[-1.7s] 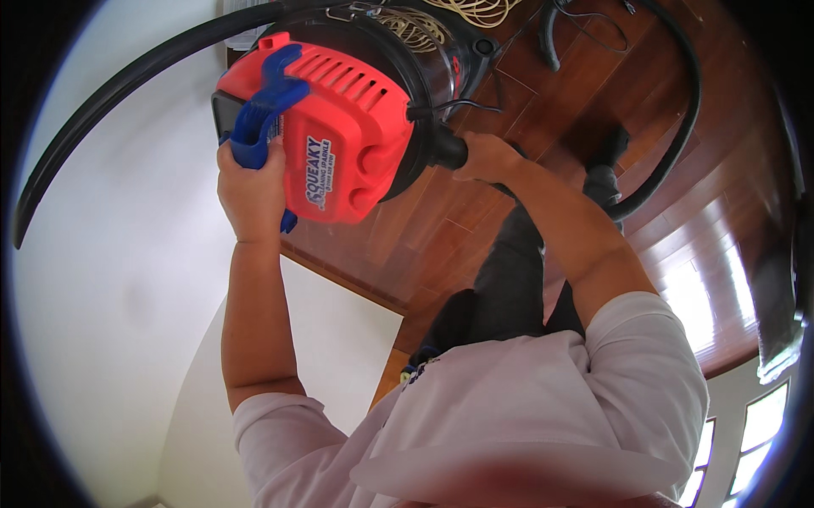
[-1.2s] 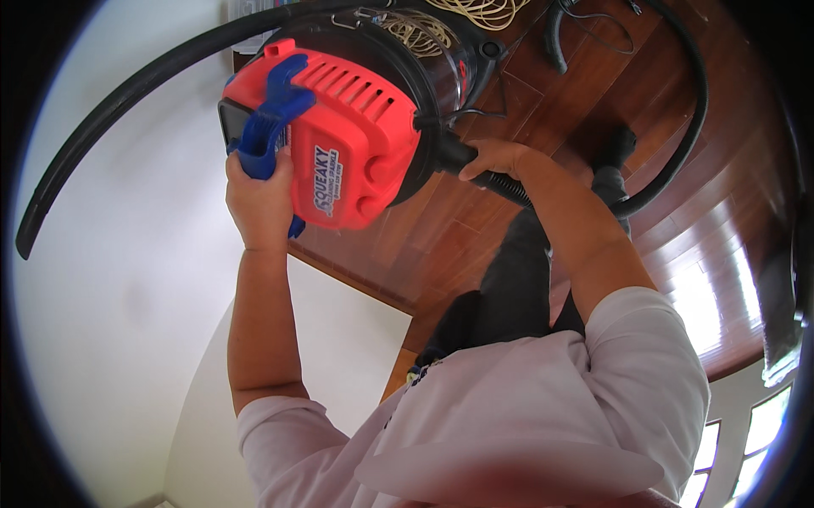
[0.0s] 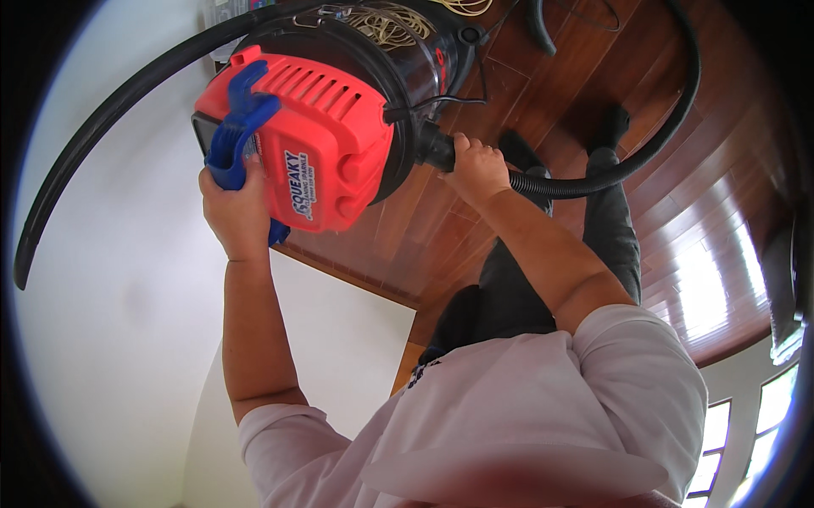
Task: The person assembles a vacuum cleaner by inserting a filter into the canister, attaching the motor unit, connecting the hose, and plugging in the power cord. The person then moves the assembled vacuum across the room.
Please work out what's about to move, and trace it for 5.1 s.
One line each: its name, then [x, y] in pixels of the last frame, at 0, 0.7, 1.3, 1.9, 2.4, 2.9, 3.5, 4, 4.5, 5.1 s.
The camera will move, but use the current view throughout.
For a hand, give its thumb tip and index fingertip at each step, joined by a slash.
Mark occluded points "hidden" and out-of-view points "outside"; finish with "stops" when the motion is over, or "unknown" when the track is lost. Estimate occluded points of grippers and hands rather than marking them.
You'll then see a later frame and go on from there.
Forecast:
red and black canister vacuum cleaner: [333, 117] [329, 111] [329, 103] [319, 112] [338, 90] [340, 59] [333, 65] [290, 2] hidden hidden
black ribbed vacuum hose: [672, 124] [665, 110] [659, 89] [659, 65] [702, 87] [750, 104] hidden hidden hidden hidden
black vacuum power cord: [483, 79] [483, 79] [483, 79] [483, 79] outside hidden hidden hidden hidden hidden
left hand: [253, 155]/[227, 162] [241, 140]/[214, 149] [232, 130]/[208, 140] [220, 129]/[196, 137] [230, 112]/[205, 118] [234, 95]/[216, 90] [139, 113]/[146, 116] unknown
right hand: [447, 173]/[459, 139] [423, 154]/[437, 135] [419, 149]/[423, 128] [479, 33]/[476, 44] unknown

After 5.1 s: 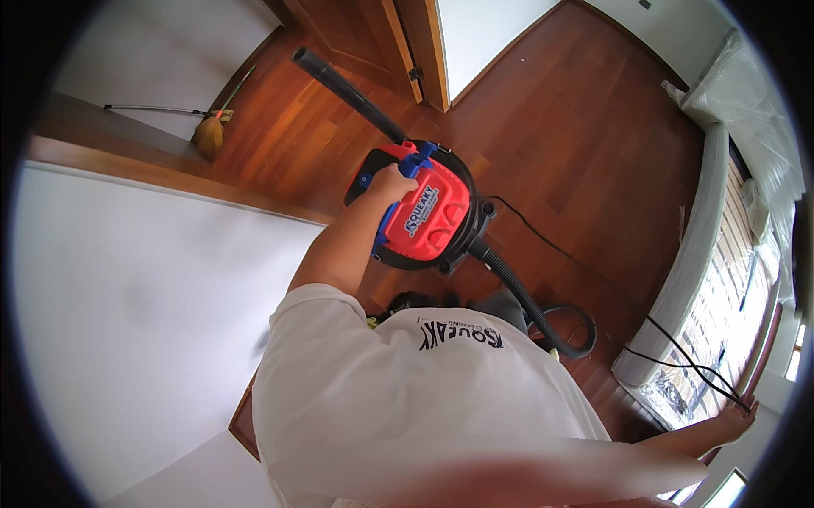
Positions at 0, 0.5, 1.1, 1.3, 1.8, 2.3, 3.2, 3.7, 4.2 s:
red and black canister vacuum cleaner: [426, 210] [419, 208] [405, 191] [407, 195] [471, 257] stops
black ribbed vacuum hose: [549, 334] [535, 302] [579, 261] [580, 263] [573, 273] stops
black vacuum power cord: [655, 324] [609, 279] [638, 257] [656, 277] [608, 243] [708, 370] [774, 384] [785, 170] hidden
black extension cord with blue socket and white plug: [486, 231] [486, 231] [486, 231] [486, 231] [486, 231] [486, 231] [486, 231] [687, 360] [768, 371]
left hand: [412, 183]/[400, 176] [407, 186]/[393, 182] [395, 175]/[381, 173] [389, 170]/[371, 169] [591, 221]/[574, 219] [690, 350]/[697, 336] [767, 351]/[767, 339] unknown
right hand: [755, 405]/[756, 396] [719, 331]/[717, 325] [726, 322]/[724, 319] [723, 300]/[721, 296] [585, 281]/[586, 276] [668, 363]/[691, 350] [767, 376]/[767, 375] [722, 360]/[712, 363] unknown

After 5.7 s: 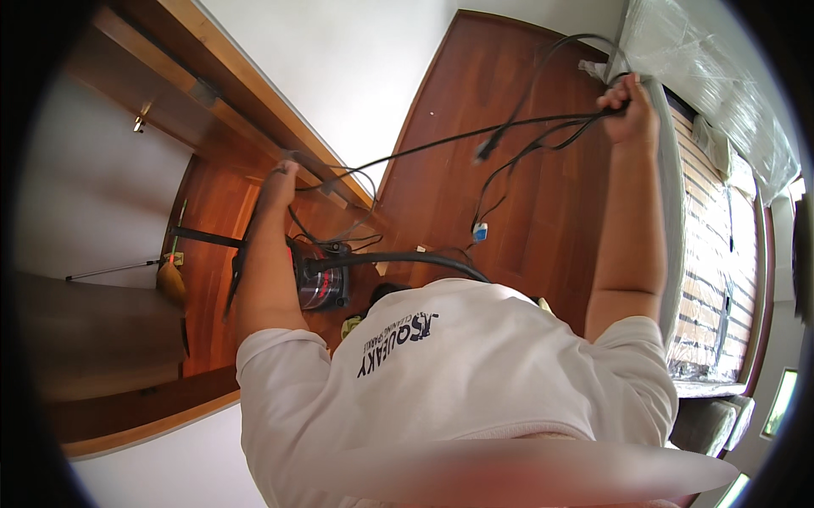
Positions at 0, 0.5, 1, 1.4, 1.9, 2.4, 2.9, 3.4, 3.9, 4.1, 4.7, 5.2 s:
black vacuum power cord: [445, 140] [447, 121] [411, 166] [452, 122] [467, 63] [515, 51] [506, 51] [382, 60] [402, 61] [423, 73] [432, 72] [423, 60]
black extension cord with blue socket and white plug: [490, 184] [569, 196] [562, 216] [498, 154] [440, 141] [494, 141] [496, 109] [504, 80] [503, 17] [535, 41] [525, 41] [516, 52]
left hand: [297, 157]/[296, 163] [221, 178]/[222, 182] [250, 160]/[261, 169] [345, 155]/[339, 162] [469, 30]/[482, 48] [515, 67]/[509, 71] [504, 14]/[504, 22] outside [364, 7]/[368, 8] [385, 34]/[389, 34] [400, 50]/[403, 49] [406, 44]/[409, 46]
right hand: [631, 73]/[624, 81] [690, 98]/[689, 102] [703, 88]/[705, 93] [585, 7]/[585, 11] [468, 41]/[469, 42] [521, 28]/[518, 27] [514, 98]/[514, 104] [612, 109]/[615, 119] [650, 27]/[652, 36] [658, 21]/[661, 28] [622, 1]/[628, 8] outside

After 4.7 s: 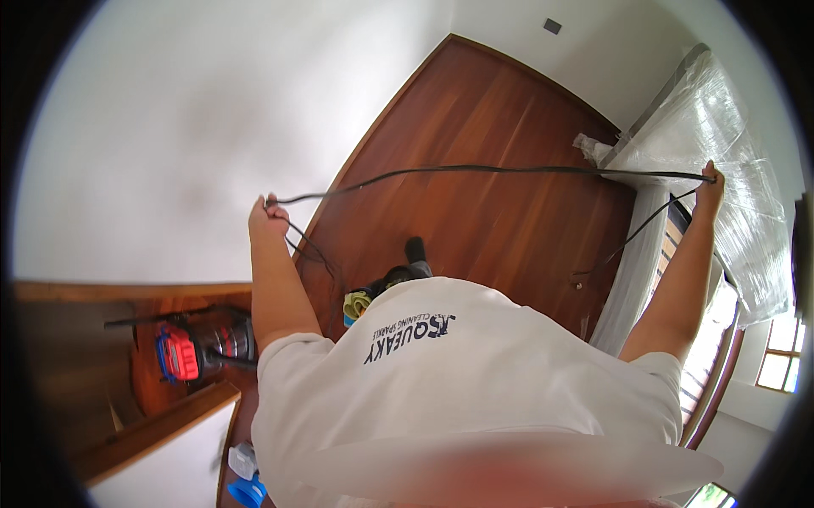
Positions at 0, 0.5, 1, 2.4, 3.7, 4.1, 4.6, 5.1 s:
black vacuum power cord: [303, 241] [310, 190] hidden [491, 2] [519, 24] [509, 37] [501, 34] [499, 38]
black extension cord with blue socket and white plug: [490, 169] [495, 113] [506, 38] [523, 15] [548, 34] [546, 49] [543, 46] [540, 47]
left hand: [263, 197]/[266, 198] [298, 145]/[302, 148] [506, 41]/[502, 47] [490, 2]/[491, 4] [528, 25]/[526, 29] [529, 41]/[524, 45] stops
right hand: [707, 161]/[707, 170] [635, 50]/[635, 48] [517, 43]/[515, 46] [544, 24]/[547, 29] [567, 35]/[566, 35] [560, 44]/[558, 44] stops

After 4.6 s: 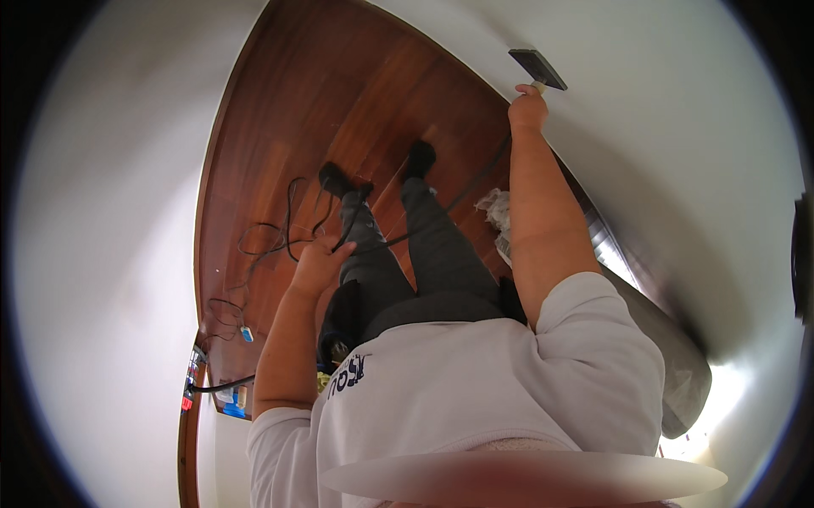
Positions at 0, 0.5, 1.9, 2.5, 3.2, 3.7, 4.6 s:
black vacuum power cord: [293, 216] [290, 219] [305, 213] [301, 214] [295, 205] [285, 217] [309, 383]
black extension cord with blue socket and white plug: [401, 237] [395, 232] [408, 224] [396, 224] [392, 214] [375, 216] [315, 308]
left hand: [355, 246]/[344, 251] [361, 254]/[351, 249] [372, 240]/[363, 234] [365, 244]/[356, 240] [359, 233]/[351, 228] [353, 230]/[346, 226] [333, 391]/[336, 382]
right hand: [522, 95]/[516, 89] [526, 92]/[522, 87] [521, 80]/[524, 87] [507, 64]/[512, 73] [511, 71]/[519, 78] [508, 70]/[515, 79] [306, 282]/[297, 280]

